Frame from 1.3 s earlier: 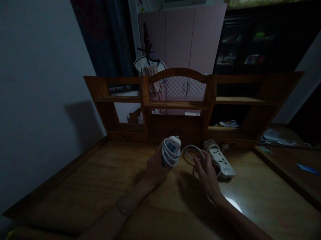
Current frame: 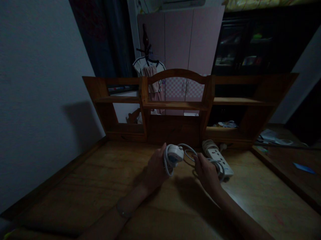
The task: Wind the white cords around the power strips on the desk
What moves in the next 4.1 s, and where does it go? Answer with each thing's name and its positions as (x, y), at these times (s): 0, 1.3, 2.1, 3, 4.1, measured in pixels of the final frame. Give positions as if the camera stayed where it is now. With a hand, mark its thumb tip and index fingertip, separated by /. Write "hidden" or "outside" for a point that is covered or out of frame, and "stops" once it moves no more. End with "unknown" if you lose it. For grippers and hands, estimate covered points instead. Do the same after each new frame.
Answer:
white power strip with cord: (172, 157) (168, 154) (167, 155) (159, 155) (156, 161)
left hand: (171, 163)/(165, 145) (169, 160)/(166, 145) (169, 162)/(162, 144) (162, 157)/(173, 150) (160, 149)/(163, 149)
right hand: (196, 159)/(194, 161) (180, 179)/(180, 182) (193, 161)/(192, 162) (223, 158)/(219, 157) (188, 167)/(187, 156)

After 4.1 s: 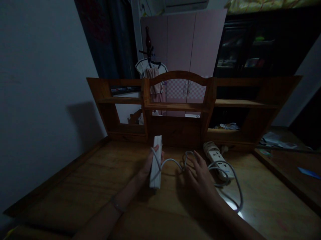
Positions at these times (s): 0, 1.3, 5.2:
white power strip with cord: (156, 162) (158, 166) (98, 162)
right hand: (189, 169)/(188, 157) (178, 182)/(174, 181) unknown

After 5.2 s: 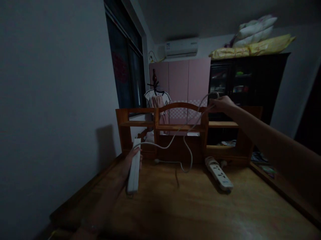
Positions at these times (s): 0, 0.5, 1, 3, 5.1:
white power strip with cord: (134, 167) (153, 195) (173, 176) (178, 180) (170, 173)

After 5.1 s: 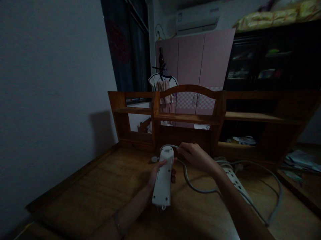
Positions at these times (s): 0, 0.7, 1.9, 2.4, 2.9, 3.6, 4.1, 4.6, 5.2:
white power strip with cord: (164, 177) (154, 179) (168, 192) (166, 180) (169, 184) (171, 189) stops
left hand: (166, 161)/(176, 163) (158, 162)/(168, 174) (177, 174)/(181, 188) (171, 163)/(175, 173) (175, 170)/(176, 169) (179, 176)/(176, 163) (180, 176)/(175, 159) (182, 177)/(175, 156) (179, 175)/(179, 164)
right hand: (179, 150)/(178, 155) (181, 170)/(182, 176) (178, 161)/(180, 163) (177, 160)/(172, 159) (175, 159)/(182, 166) (173, 160)/(181, 156) (174, 160)/(178, 155) (177, 156)/(180, 155) (174, 153)/(178, 154)

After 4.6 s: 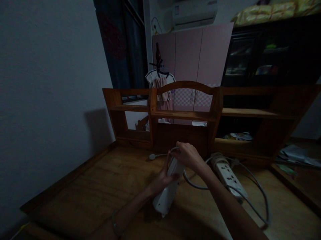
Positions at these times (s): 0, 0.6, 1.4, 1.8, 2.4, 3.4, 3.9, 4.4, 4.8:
white power strip with cord: (169, 186) (168, 185) (165, 175) (164, 173) (165, 176) (164, 176) (161, 171) (161, 170) (159, 168)
left hand: (179, 174)/(172, 153) (176, 171)/(176, 161) (167, 161)/(170, 155) (165, 162)/(165, 152) (165, 161)/(167, 154) (166, 162)/(172, 161) (161, 157)/(159, 150) (162, 158)/(160, 150) (158, 155)/(158, 149)
right hand: (174, 152)/(177, 151) (171, 150)/(175, 151) (173, 144)/(177, 150) (171, 149)/(172, 134) (175, 149)/(171, 147) (175, 153)/(169, 150) (168, 153)/(161, 145) (164, 159)/(154, 151) (166, 152)/(163, 151)

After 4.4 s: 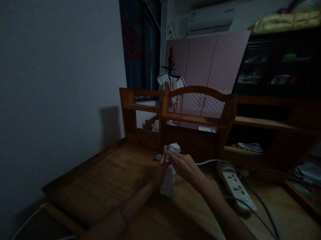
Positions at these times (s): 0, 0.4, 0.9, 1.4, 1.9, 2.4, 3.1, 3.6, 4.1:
white power strip with cord: (170, 171) (168, 169) (172, 177) (169, 172) (167, 173) (171, 201) (176, 214) (175, 190) (170, 169)
left hand: (171, 159)/(169, 152) (167, 156)/(167, 150) (173, 161)/(185, 171) (169, 156)/(179, 163) (167, 156)/(177, 171) (176, 196)/(188, 191) (185, 219)/(194, 208) unknown
right hand: (173, 160)/(164, 152) (176, 154)/(173, 152) (190, 162)/(192, 162) (191, 150)/(192, 155) (188, 155)/(189, 159) (200, 194)/(192, 187) (191, 192)/(193, 182) (185, 161)/(185, 159) (181, 156)/(182, 160)

